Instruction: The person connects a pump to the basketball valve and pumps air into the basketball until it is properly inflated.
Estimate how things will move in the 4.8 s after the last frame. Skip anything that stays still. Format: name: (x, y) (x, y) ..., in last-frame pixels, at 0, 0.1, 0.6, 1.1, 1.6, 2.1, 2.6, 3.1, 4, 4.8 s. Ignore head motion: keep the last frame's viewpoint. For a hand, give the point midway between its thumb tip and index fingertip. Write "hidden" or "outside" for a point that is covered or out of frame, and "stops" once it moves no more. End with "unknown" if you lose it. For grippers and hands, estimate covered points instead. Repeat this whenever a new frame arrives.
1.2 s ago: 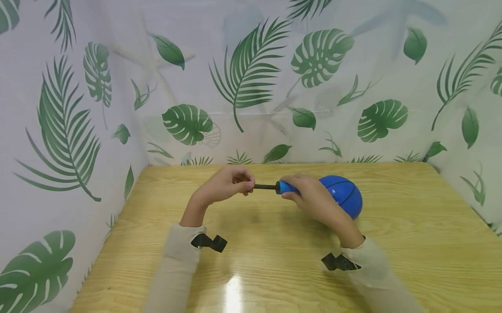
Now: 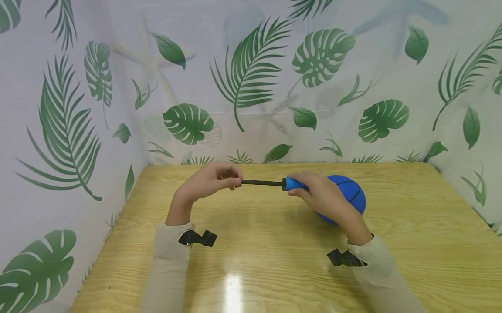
blue hand pump: (300, 185) (299, 185) (291, 191) (292, 190) (303, 183) (291, 189) (299, 182) (286, 188) stops
left hand: (250, 180) (251, 180) (272, 187) (271, 184) (258, 178) (277, 188) (251, 175) (271, 184) stops
right hand: (292, 183) (292, 182) (284, 189) (286, 187) (295, 180) (286, 186) (293, 178) (280, 186) stops

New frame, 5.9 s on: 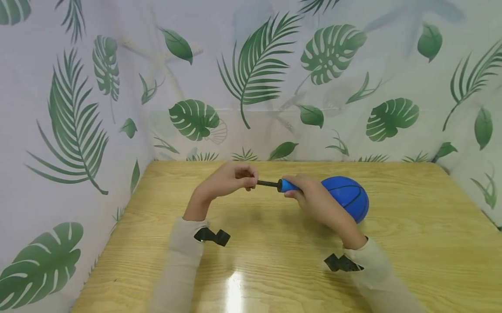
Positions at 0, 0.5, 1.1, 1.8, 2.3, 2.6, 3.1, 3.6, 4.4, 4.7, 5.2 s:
blue hand pump: (294, 187) (296, 188) (300, 184) (300, 184) (294, 188) (295, 186) (294, 188) (299, 185) (292, 188) (292, 187) (284, 184)
small blue basketball: (344, 201) (345, 201) (347, 201) (347, 200) (345, 201) (345, 201) (345, 202) (348, 201) (344, 202) (344, 202) (330, 198)
left hand: (264, 180) (272, 183) (256, 177) (254, 176) (274, 184) (264, 180) (270, 184) (254, 177) (277, 184) (277, 182) (270, 177)
right hand: (288, 185) (288, 187) (293, 182) (292, 182) (288, 186) (289, 184) (287, 187) (291, 183) (287, 188) (286, 185) (312, 176)

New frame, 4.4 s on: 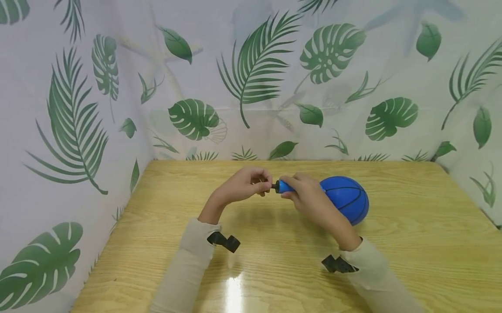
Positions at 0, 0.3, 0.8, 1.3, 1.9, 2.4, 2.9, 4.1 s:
blue hand pump: (292, 187) (291, 186) (283, 183) (280, 190) (280, 194) (279, 191) (276, 191) (272, 192)
small blue basketball: (344, 201) (343, 201) (329, 197) (326, 199) stops
left hand: (277, 183) (277, 181) (269, 176) (276, 184) (294, 193) (293, 192) (291, 193) (287, 194)
right hand: (286, 187) (286, 185) (312, 176) (314, 182) (314, 183) stops

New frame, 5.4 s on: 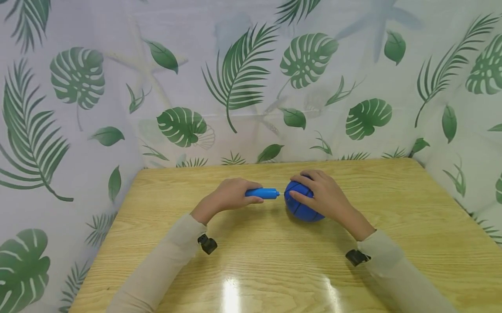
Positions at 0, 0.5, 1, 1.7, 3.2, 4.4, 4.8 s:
blue hand pump: (257, 193) (256, 194) (223, 181) (213, 192) (215, 198) stops
small blue basketball: (307, 199) (307, 200) (312, 198) (310, 192) (304, 197) (295, 199) (292, 201)
left hand: (271, 194) (269, 194) (239, 182) (228, 192) (226, 197) stops
right hand: (296, 185) (296, 185) (303, 181) (300, 174) (297, 178) (289, 178) (289, 178)

